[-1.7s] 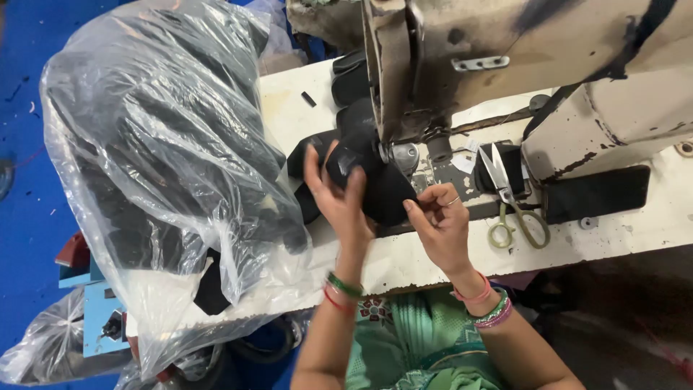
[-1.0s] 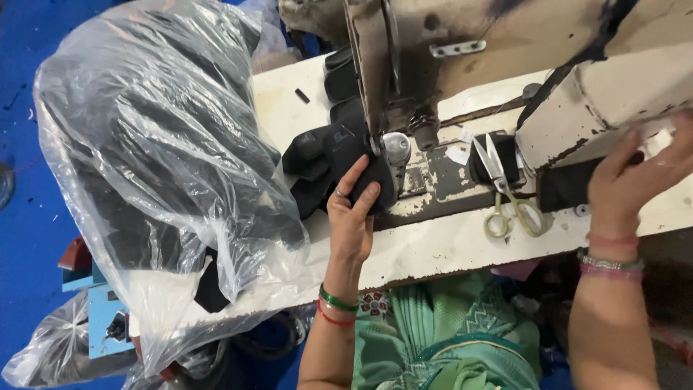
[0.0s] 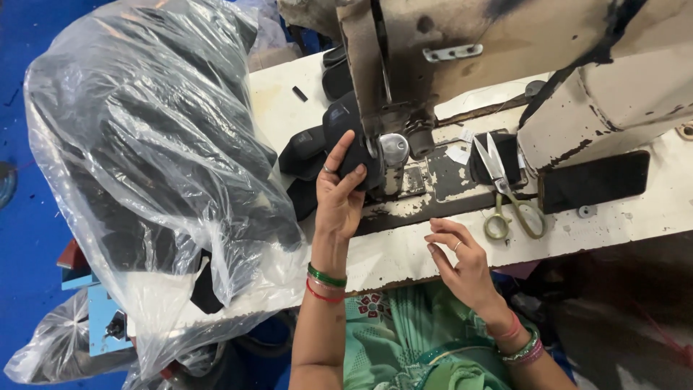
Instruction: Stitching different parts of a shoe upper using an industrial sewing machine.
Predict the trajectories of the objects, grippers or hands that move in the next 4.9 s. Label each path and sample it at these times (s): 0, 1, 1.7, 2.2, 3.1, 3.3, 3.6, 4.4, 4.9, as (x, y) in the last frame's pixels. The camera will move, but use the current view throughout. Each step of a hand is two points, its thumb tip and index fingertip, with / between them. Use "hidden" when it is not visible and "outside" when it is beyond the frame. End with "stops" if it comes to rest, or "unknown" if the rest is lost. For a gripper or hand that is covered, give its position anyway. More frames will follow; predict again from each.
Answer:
black padded shoe tongue: (351, 141) (343, 175) (334, 173) (339, 177) (360, 182) (354, 174) (341, 158) (351, 146) (351, 146)
black padded shoe tongue: (206, 285) (206, 285) (206, 285) (206, 285) (206, 285) (206, 285) (206, 285) (206, 285) (216, 269)
left hand: (363, 169)/(351, 134) (370, 192)/(357, 163) (325, 182)/(281, 164) (330, 189)/(305, 171) (372, 206)/(360, 196) (366, 197)/(351, 184) (352, 182)/(337, 163) (333, 310)/(343, 294) (236, 285)/(216, 267)
right hand: (431, 247)/(429, 238) (384, 192)/(379, 194) (386, 176)/(380, 189) (382, 178)/(375, 187) (392, 174)/(407, 158) (425, 168)/(429, 156) (644, 112)/(636, 112) (560, 200)/(579, 185) (462, 218)/(462, 204)

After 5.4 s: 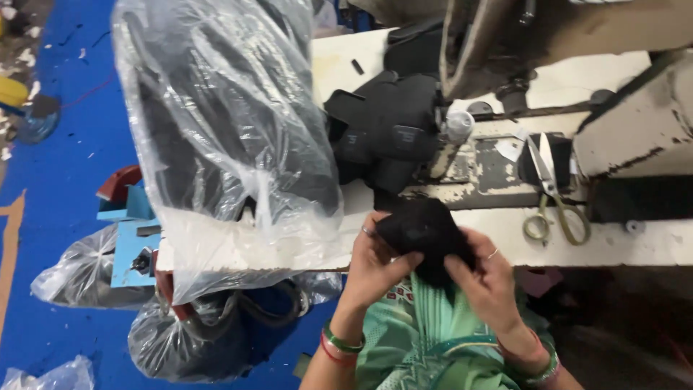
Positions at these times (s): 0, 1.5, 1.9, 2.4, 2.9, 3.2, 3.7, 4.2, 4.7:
black padded shoe tongue: (424, 238) (428, 158) (420, 151) (413, 145) (416, 142) (413, 132) (402, 114) (395, 143) (395, 153)
left hand: (420, 261)/(398, 231) (423, 119)/(418, 116) (415, 135)/(393, 112) (427, 167)/(419, 133) (430, 174)/(423, 132) (431, 162)/(422, 120) (428, 144)/(415, 104) (432, 174)/(407, 132) (423, 164)/(420, 142)
right hand: (451, 260)/(455, 232) (459, 176)/(473, 177) (444, 174)/(462, 171) outside unknown

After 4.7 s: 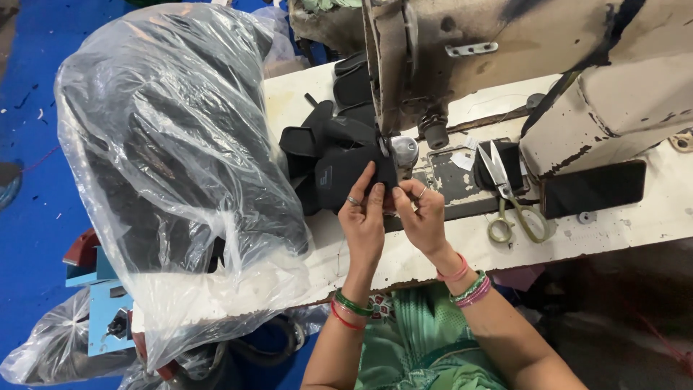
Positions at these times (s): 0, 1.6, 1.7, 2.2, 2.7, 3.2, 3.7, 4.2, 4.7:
black padded shoe tongue: (355, 178) (369, 189) (370, 188) (368, 173) (352, 148) (361, 155) stops
left hand: (379, 186)/(374, 166) (376, 209)/(357, 199) (380, 208)/(359, 199) (379, 193)/(355, 185) (366, 170)/(339, 157) (348, 179)/(335, 165) (246, 278)/(246, 269) (245, 266)/(236, 260) (274, 253)/(238, 244)
right hand: (397, 191)/(391, 194) (394, 181)/(394, 177) (396, 178)/(398, 174) (414, 178)/(425, 162) (663, 111)/(661, 99) (640, 178)/(651, 164) (497, 228)/(497, 228) (457, 245)/(456, 236) (448, 257)/(445, 247)

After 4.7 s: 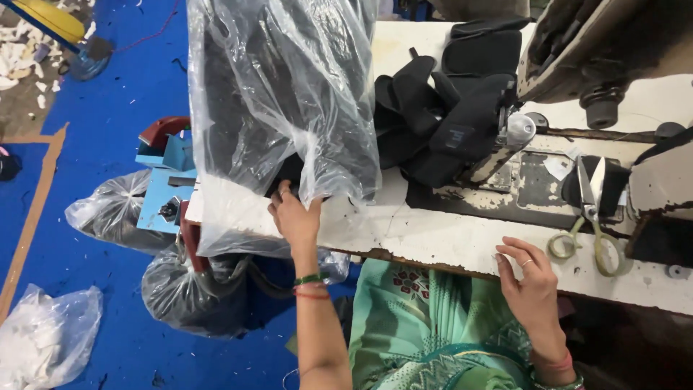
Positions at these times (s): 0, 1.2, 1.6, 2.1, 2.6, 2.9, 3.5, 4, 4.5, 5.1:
black padded shoe tongue: (287, 175) (435, 239) (450, 255) (486, 213) (469, 151) (465, 144) (458, 142) (464, 134) (471, 116) (461, 116)
left hand: (317, 202)/(287, 183) (407, 231)/(406, 210) (426, 229)/(428, 212) (479, 186)/(473, 172) (470, 121)/(465, 111) (463, 120)/(439, 90) (459, 159)/(454, 133) (466, 173)/(462, 127) (471, 157)/(466, 110) (479, 162)/(454, 111)
right hand: (501, 257)/(501, 246) (469, 252)/(487, 230) (500, 289)/(495, 272) (518, 258)/(531, 251) (483, 193)/(492, 195) (478, 186)/(511, 172) outside outside (507, 244)/(511, 233) (490, 248)/(491, 236)

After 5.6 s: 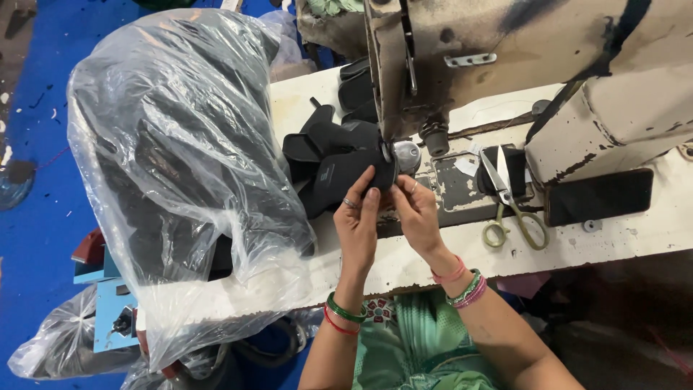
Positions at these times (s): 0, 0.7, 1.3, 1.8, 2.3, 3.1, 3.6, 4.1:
black padded shoe tongue: (354, 177) (353, 176) (361, 191) (376, 191) (372, 177) (356, 159) (370, 144) (370, 144)
bunch of black shoe pieces: (307, 152) (307, 152) (307, 152) (307, 152) (307, 152) (307, 152) (315, 99) (310, 92)
left hand: (376, 192)/(372, 170) (345, 181)/(305, 167) (353, 201)/(342, 184) (383, 215)/(367, 202) (382, 199)/(359, 186) (353, 180)/(337, 168) (364, 150)/(350, 132) (372, 232)/(382, 219)
right hand: (393, 190)/(384, 190) (393, 176)/(390, 189) (389, 188)/(382, 190) (400, 181)/(404, 177) (426, 178)/(430, 167) (660, 158)/(674, 141) (516, 239)/(517, 232) (485, 249)/(482, 240)

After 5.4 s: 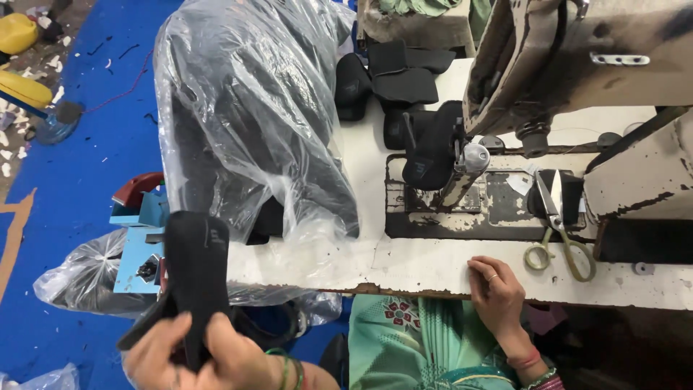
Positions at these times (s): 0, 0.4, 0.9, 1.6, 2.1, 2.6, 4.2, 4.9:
black padded shoe tongue: (197, 276) (344, 90) (344, 55) (457, 267) (450, 248) (436, 197) (426, 173) (421, 150)
bunch of black shoe pieces: (384, 85) (390, 79) (426, 89) stops
left hand: (211, 302)/(204, 302) (368, 110)/(368, 101) (351, 71)/(317, 52) (442, 246)/(433, 218) (440, 220)/(434, 208) (431, 160)/(425, 155) (439, 206)/(434, 168) (437, 184)/(430, 148)
right hand: (473, 270)/(472, 262) (467, 271)/(467, 263) (470, 271)/(470, 263) (465, 280)/(477, 248) (493, 286)/(501, 283) (470, 223)/(481, 223) outside (465, 273)/(464, 264)

